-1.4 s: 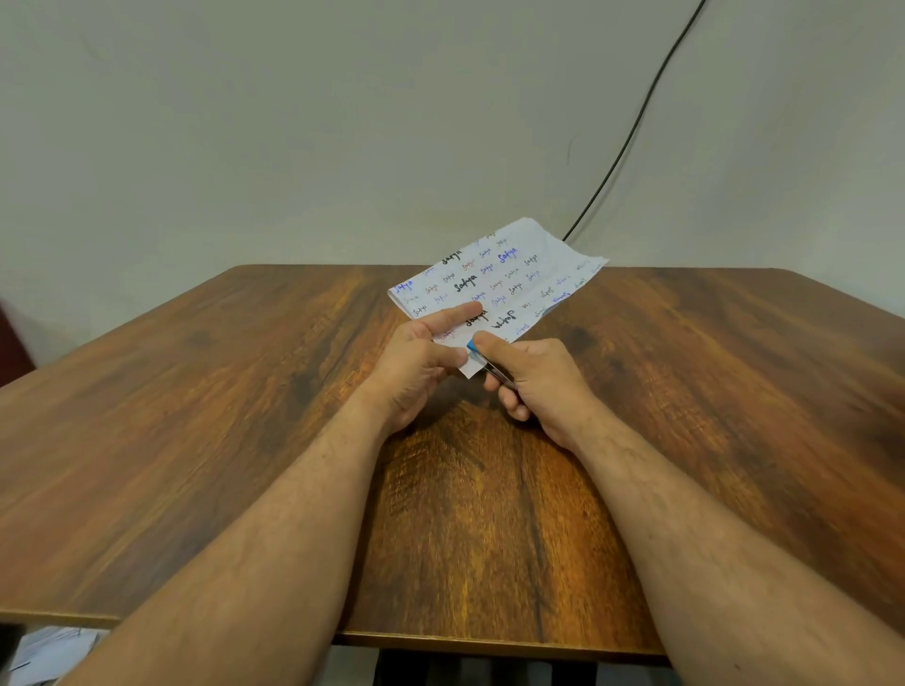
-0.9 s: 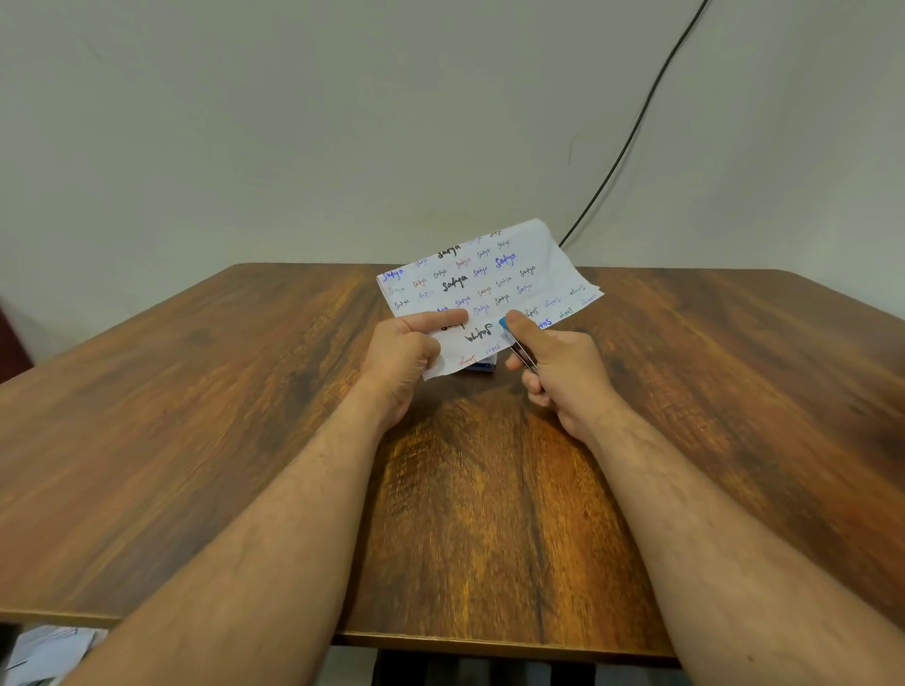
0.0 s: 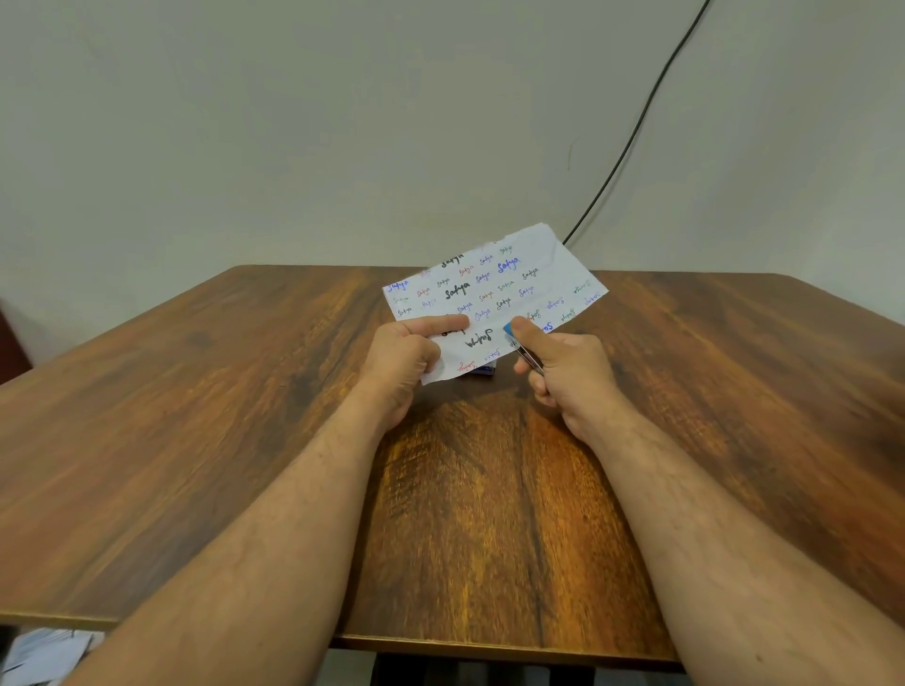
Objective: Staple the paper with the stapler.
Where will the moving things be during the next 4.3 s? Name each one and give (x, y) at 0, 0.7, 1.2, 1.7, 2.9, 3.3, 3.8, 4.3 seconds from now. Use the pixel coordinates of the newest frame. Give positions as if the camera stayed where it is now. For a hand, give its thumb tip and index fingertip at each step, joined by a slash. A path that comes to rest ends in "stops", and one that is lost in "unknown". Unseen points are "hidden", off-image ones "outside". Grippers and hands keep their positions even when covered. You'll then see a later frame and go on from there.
folded white paper with handwriting: (491, 296) (474, 304) (470, 307) (470, 309) (467, 318) (460, 307) (382, 349) (320, 377)
small blue and metal stapler: (523, 348) (563, 332) (566, 335) (569, 335) (587, 325) (585, 321) (487, 310) (484, 388)
left hand: (442, 372)/(471, 323) (415, 372)/(448, 323) (409, 377)/(445, 328) (410, 375)/(446, 328) (434, 354)/(446, 339) (409, 373)/(437, 342) (422, 371)/(384, 334) (408, 379)/(360, 364)
right hand: (513, 316)/(516, 363) (556, 302)/(549, 327) (560, 304)/(553, 330) (563, 305)/(557, 332) (557, 317)/(559, 333) (547, 323)/(550, 326) (470, 335)/(476, 337) (492, 389)/(494, 388)

